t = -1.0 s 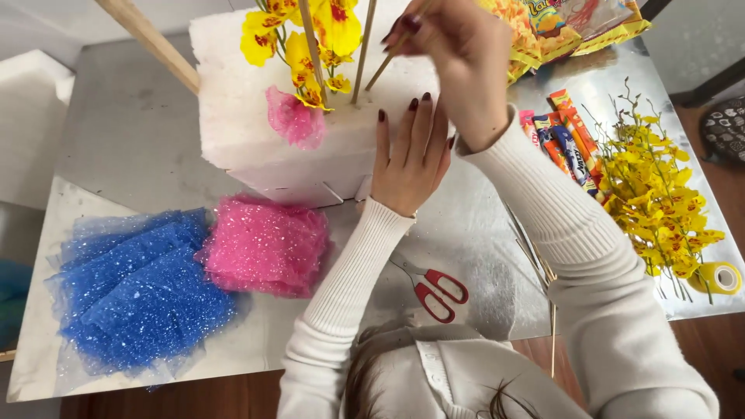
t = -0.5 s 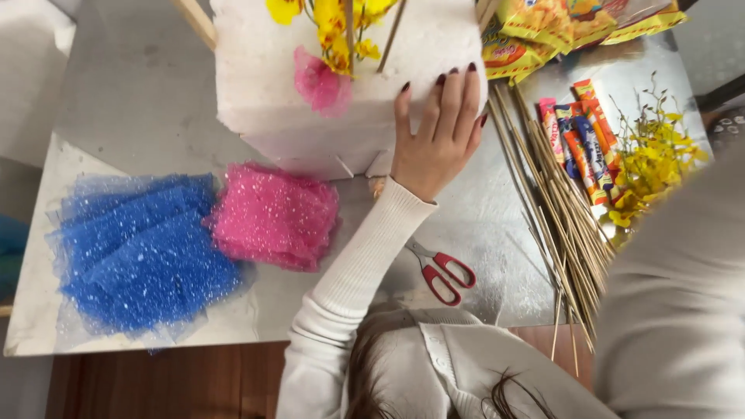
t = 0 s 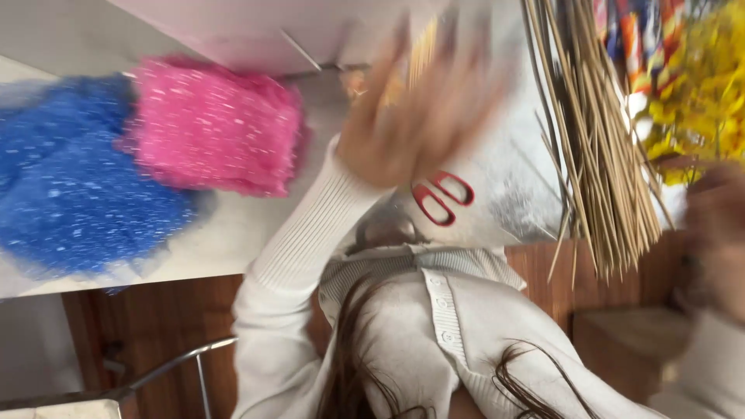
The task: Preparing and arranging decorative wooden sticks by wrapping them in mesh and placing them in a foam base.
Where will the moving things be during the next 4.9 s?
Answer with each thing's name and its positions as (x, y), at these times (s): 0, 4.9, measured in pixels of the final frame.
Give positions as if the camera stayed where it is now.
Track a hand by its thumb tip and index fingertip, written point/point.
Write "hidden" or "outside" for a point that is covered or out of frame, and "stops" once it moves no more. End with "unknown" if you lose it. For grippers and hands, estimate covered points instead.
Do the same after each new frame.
left hand: (435, 35)/(478, 14) (404, 186)/(404, 174)

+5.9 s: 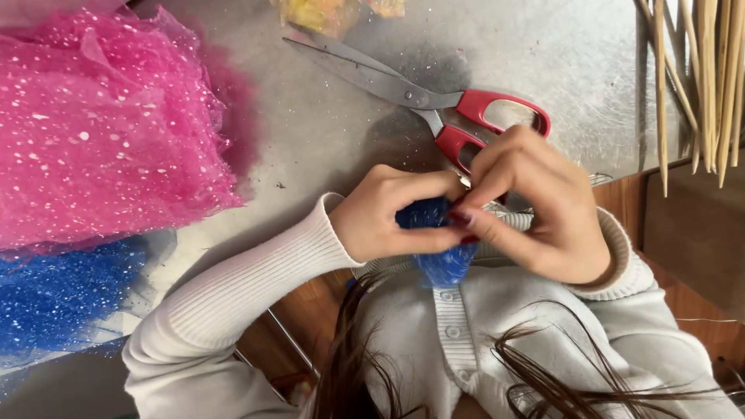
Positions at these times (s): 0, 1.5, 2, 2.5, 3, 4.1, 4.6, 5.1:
red-handled scissors: (425, 102) (620, 226) (507, 231) (488, 230) (482, 229) (447, 235) (505, 242) (571, 150)
blue glitter mesh piece: (438, 239) (409, 219) (387, 202) (396, 196) (392, 199) (385, 200) (399, 196) (389, 216)
yellow-green tape scrap: hidden (425, 171) (390, 167) (382, 180) (378, 184) (383, 180) (391, 171) (399, 163)
left hand: (467, 238)/(453, 218) (419, 189)/(455, 135) (390, 199)/(423, 130) (394, 206)/(384, 104) (381, 216)/(418, 125) (379, 205)/(412, 123) (455, 235)/(473, 220) (401, 190)/(402, 152)
right hand: (466, 210)/(474, 206) (583, 208)/(627, 259) (474, 247)/(548, 234) (457, 243)/(524, 232) (455, 240)/(512, 229) (458, 294)/(465, 265) (503, 294)/(473, 271) (528, 177)/(577, 177)

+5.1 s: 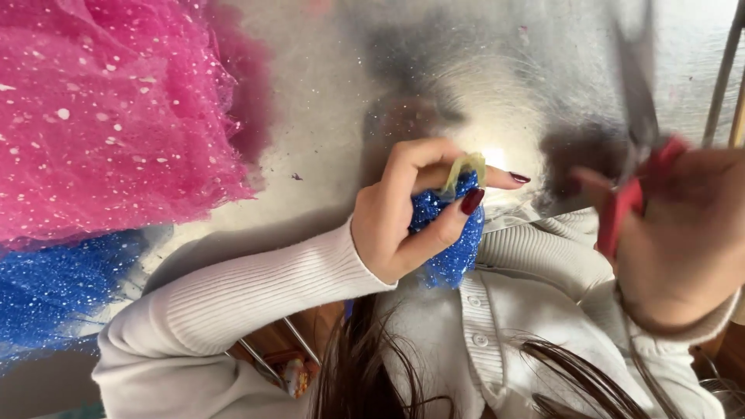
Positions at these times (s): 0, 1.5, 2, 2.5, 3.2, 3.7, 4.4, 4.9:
red-handled scissors: (640, 157) (596, 65) stops
blue glitter mesh piece: (449, 233) (491, 258) (510, 289) (469, 276) (428, 282) (534, 240) (598, 217) (622, 93)
yellow-green tape scrap: (464, 170) (700, 248) hidden hidden hidden hidden hidden hidden
left hand: (465, 203)/(470, 157) (481, 212)/(476, 178) (517, 249)/(528, 223) (498, 243)/(507, 218) (452, 198)/(465, 164) (407, 190)/(421, 150) (343, 143)/(340, 114) (405, 162)/(351, 100)
right hand: (583, 184)/(643, 188) (731, 241)/(708, 210) (507, 46)/(498, 38) outside (486, 149)/(478, 52) (612, 167)/(637, 123) outside outside

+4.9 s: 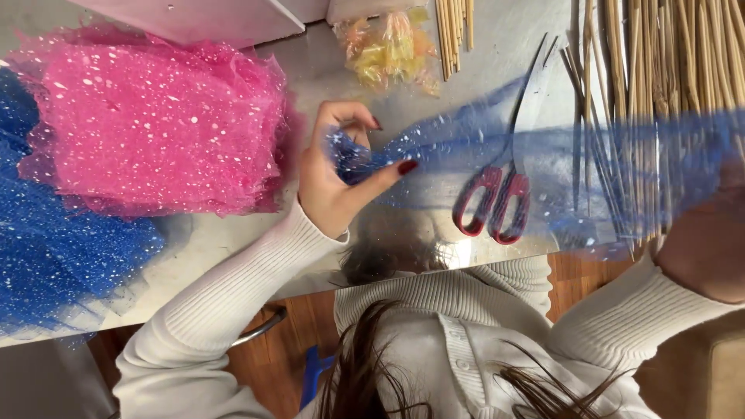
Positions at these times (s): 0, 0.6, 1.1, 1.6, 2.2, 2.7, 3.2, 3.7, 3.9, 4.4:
blue glitter mesh piece: (536, 169) (494, 191) (468, 208) (447, 202) (399, 216) (289, 418) outside outside outside outside
left hand: (401, 162)/(374, 127) (320, 148)/(306, 106) (471, 308)/(471, 264) (417, 276)/(424, 255) (385, 317)/(332, 312) outside outside outside outside unknown
right hand: (698, 217)/(729, 183) (694, 218)/(682, 200) (652, 255)/(606, 227) (527, 237)/(607, 136) (490, 248)/(469, 239) (454, 339)/(401, 330) outside unknown

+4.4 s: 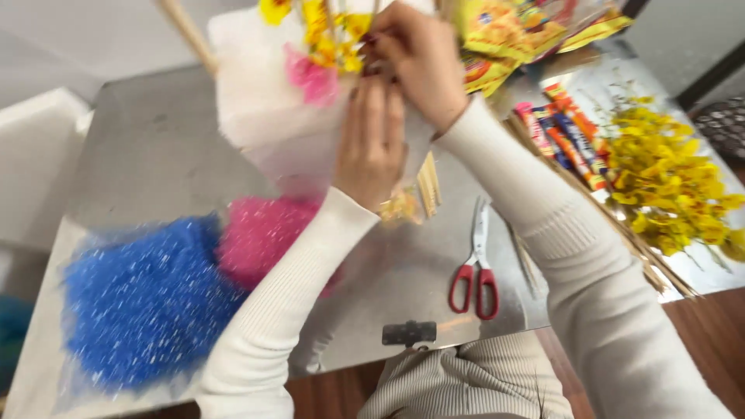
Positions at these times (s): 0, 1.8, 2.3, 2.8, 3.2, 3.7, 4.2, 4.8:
red-handled scissors: (478, 253) (478, 253) (478, 253) (478, 253) (478, 253) (478, 253) (486, 256) (567, 305)
blue glitter mesh piece: hidden (405, 262) (440, 279) (441, 278) (443, 280) (453, 299) (435, 286) (432, 271)
long wooden stick: (375, 17) (560, 285) hidden hidden hidden hidden hidden hidden
yellow-green tape scrap: hidden (484, 284) (447, 255) (455, 262) (461, 265) (464, 267) (455, 263) (444, 258)
left hand: (379, 129)/(388, 86) (484, 268)/(458, 269) (447, 263)/(448, 255) (448, 259)/(452, 252) (449, 263)/(453, 255) (457, 291)/(461, 254) (442, 274)/(458, 279) (439, 260)/(460, 256)

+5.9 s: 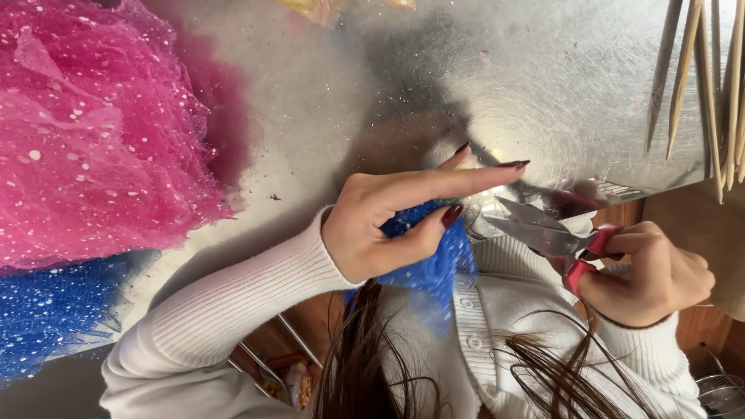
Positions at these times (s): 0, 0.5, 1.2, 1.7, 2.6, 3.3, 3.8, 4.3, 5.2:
red-handled scissors: (568, 244) (540, 245) (536, 242) (525, 243) (491, 260) (498, 264) (472, 272) (473, 268) (636, 288)
blue glitter mesh piece: (428, 256) (441, 238) (453, 243) (450, 244) (454, 245) (436, 267) (410, 279) (407, 278) (392, 268)
yellow-green tape scrap: (437, 167) (437, 175) (453, 157) (432, 189) (429, 229) (453, 227) (424, 233) (419, 233) (397, 211)
left hand: (442, 207)/(502, 175) (419, 171)/(455, 129) (437, 205)/(482, 154) (436, 225)/(401, 116) (432, 238)/(455, 200) (440, 260)/(477, 227) (424, 241)/(441, 253) (410, 240)/(442, 254) (384, 224)/(449, 206)
right hand: (573, 240)/(607, 244) (521, 251)/(583, 252) (513, 250)/(582, 256) (524, 235)/(564, 256) (473, 282)/(518, 272) (514, 336)/(468, 301) (481, 339)/(433, 289) (479, 327)/(493, 313) (530, 311)/(555, 324)

